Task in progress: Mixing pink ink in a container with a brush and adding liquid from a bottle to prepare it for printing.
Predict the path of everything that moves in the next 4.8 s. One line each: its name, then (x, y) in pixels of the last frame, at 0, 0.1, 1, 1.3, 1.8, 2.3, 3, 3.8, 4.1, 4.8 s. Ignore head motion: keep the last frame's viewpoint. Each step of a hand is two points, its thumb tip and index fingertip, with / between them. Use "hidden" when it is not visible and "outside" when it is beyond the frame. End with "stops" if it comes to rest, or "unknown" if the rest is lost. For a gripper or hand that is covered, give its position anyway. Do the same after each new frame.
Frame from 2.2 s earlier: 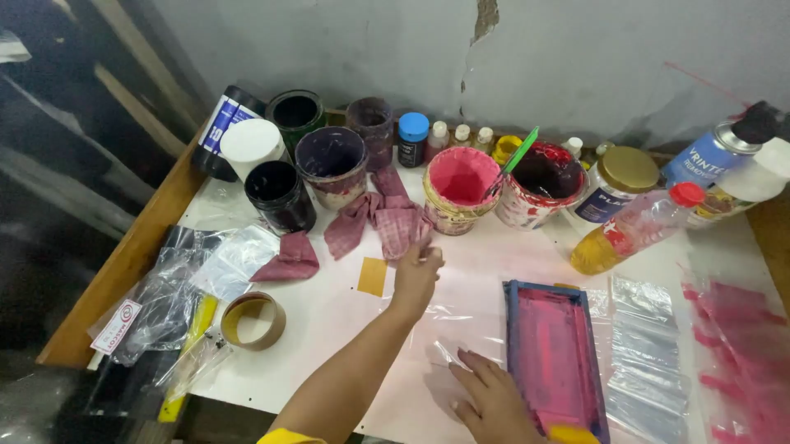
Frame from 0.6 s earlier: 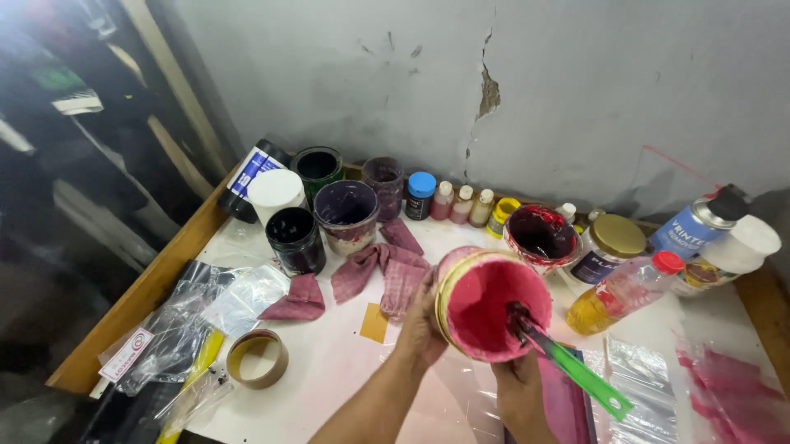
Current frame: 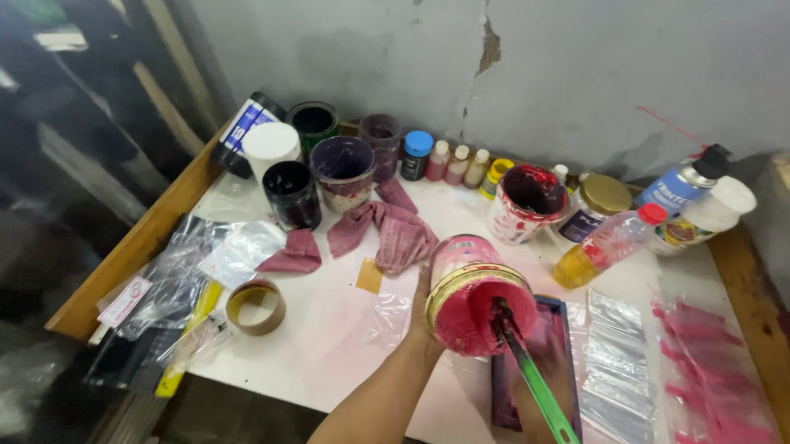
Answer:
pink ink tub with yellowish rim: (476, 296) (470, 291) (489, 310) (486, 317) (487, 315) (482, 313) (461, 290) (461, 281) stops
green-handled mixing brush: (528, 366) (528, 366) (528, 373) (522, 372) (541, 366) (567, 356) (544, 261) stops
red-capped plastic bottle of yellow liquid: (606, 248) (606, 248) (606, 248) (606, 248) (606, 248) (606, 248) (606, 248) (593, 255) (580, 263) (572, 268)
left hand: (426, 264)/(470, 259) (422, 258)/(464, 254) (446, 269)/(476, 273) (446, 271)/(476, 278) (445, 271)/(475, 276) (441, 269)/(472, 276) (416, 251)/(447, 255) stops
right hand: (510, 350)/(542, 323) (505, 419)/(573, 375) (541, 402)/(535, 378) (529, 406)/(524, 379) (550, 396)/(541, 377) (557, 401)/(553, 382) (592, 271)/(651, 259) (610, 248)/(595, 234) (602, 249)/(571, 243) (565, 282)/(570, 250)

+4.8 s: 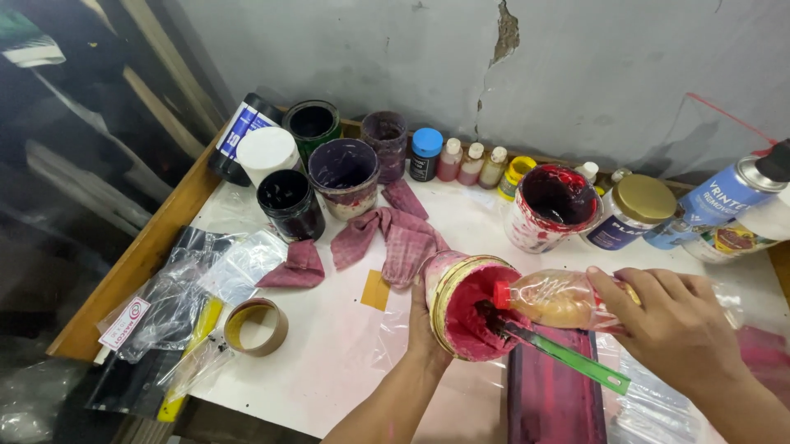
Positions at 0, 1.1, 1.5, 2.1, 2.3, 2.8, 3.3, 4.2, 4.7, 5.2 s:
pink ink tub with yellowish rim: (473, 305) (489, 298) (486, 297) (480, 319) (482, 330) (480, 346) stops
green-handled mixing brush: (552, 348) (552, 348) (552, 348) (551, 405) outside outside outside outside outside outside
red-capped plastic bottle of yellow liquid: (599, 301) (608, 260) (630, 246) (637, 252) stops
left hand: (420, 273)/(458, 268) (435, 265)/(471, 263) (432, 260)/(474, 256) (425, 279)/(458, 279) (433, 285)/(463, 292) (432, 295)/(466, 302) (431, 295)/(462, 298) stops
right hand: (591, 313)/(597, 276) (584, 281)/(616, 256) (600, 254)/(638, 255) (556, 399)/(552, 369) (523, 410)/(514, 387) (530, 411)/(522, 393) (529, 417)/(520, 400) (529, 427)/(522, 407) (531, 424)/(524, 402) (527, 440)/(519, 415)

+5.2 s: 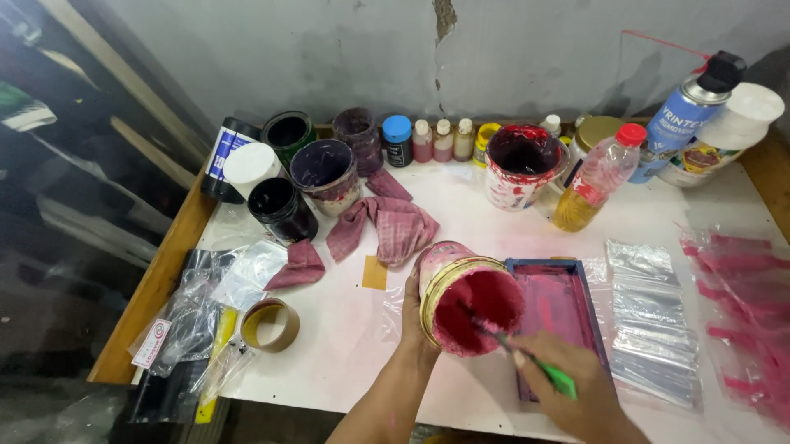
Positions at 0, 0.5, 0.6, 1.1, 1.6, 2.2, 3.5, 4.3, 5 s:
green-handled mixing brush: (510, 343) (521, 330) (518, 337) (510, 338) (511, 342) (512, 339) (493, 342) (496, 345) (511, 342)
right hand: (521, 364)/(510, 344) (530, 360)/(524, 341) (523, 358)/(516, 342) (519, 354)/(512, 337) (521, 352)/(512, 338) (521, 351)/(514, 338) (505, 351)/(495, 335) (504, 368)/(493, 349) (528, 354)/(517, 340)

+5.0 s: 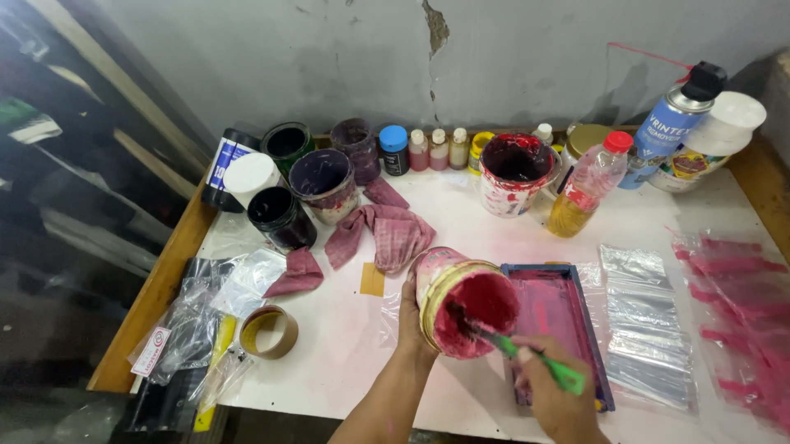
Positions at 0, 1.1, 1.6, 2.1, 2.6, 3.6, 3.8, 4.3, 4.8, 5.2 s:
green-handled mixing brush: (507, 345) (515, 336) (503, 336) (489, 348) (499, 342) (510, 335) (501, 344) (502, 346) (498, 349) (509, 340)
right hand: (525, 357)/(513, 343) (521, 354)/(512, 340) (509, 357)/(501, 343) (505, 360)/(493, 346) (514, 355)/(502, 343) (520, 347)/(510, 334) (518, 351)/(506, 343) (520, 357)/(509, 344) (509, 361)/(499, 351) (517, 354)/(507, 340)

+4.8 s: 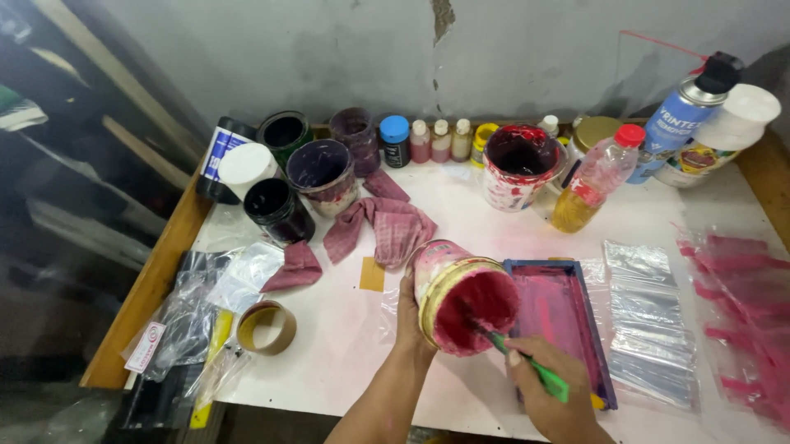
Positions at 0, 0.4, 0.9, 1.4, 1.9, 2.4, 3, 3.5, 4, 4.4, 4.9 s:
green-handled mixing brush: (502, 344) (513, 335) (507, 342) (503, 342) (507, 341) (518, 327) (514, 339) (509, 339) (515, 333) (518, 330) (520, 339)
right hand: (513, 356)/(504, 346) (522, 349)/(512, 335) (519, 352)/(510, 339) (519, 356)/(508, 343) (518, 353)/(510, 341) (526, 346)/(518, 333) (531, 355)/(519, 342) (515, 356)/(509, 345) (529, 347)/(520, 335) (524, 349)/(516, 334) (536, 350)/(524, 340)

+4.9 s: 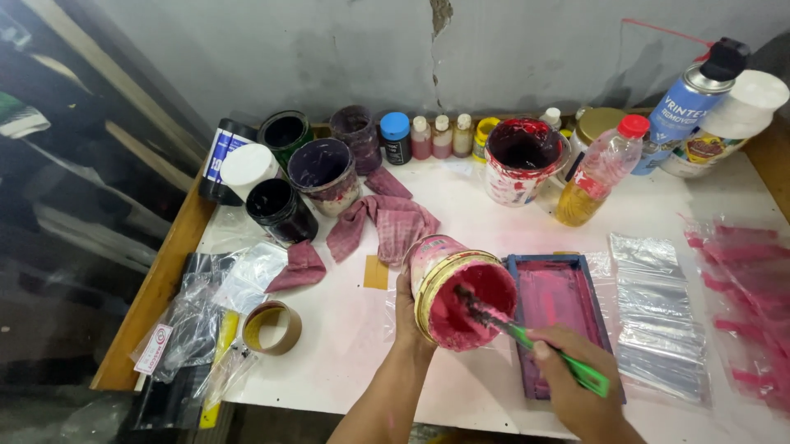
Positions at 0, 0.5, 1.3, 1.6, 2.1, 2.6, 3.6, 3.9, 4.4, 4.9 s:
green-handled mixing brush: (523, 334) (526, 353) (509, 334) (511, 336) (525, 332) (513, 336) (504, 341) (516, 332) stops
right hand: (540, 346)/(527, 335) (545, 362)/(531, 350) (521, 349)/(512, 335) (525, 347)/(516, 333) (537, 343)/(527, 330) (526, 344)/(519, 334) (513, 353)/(506, 341) (520, 350)/(514, 338) (535, 343)/(523, 332) (527, 347)/(519, 335)

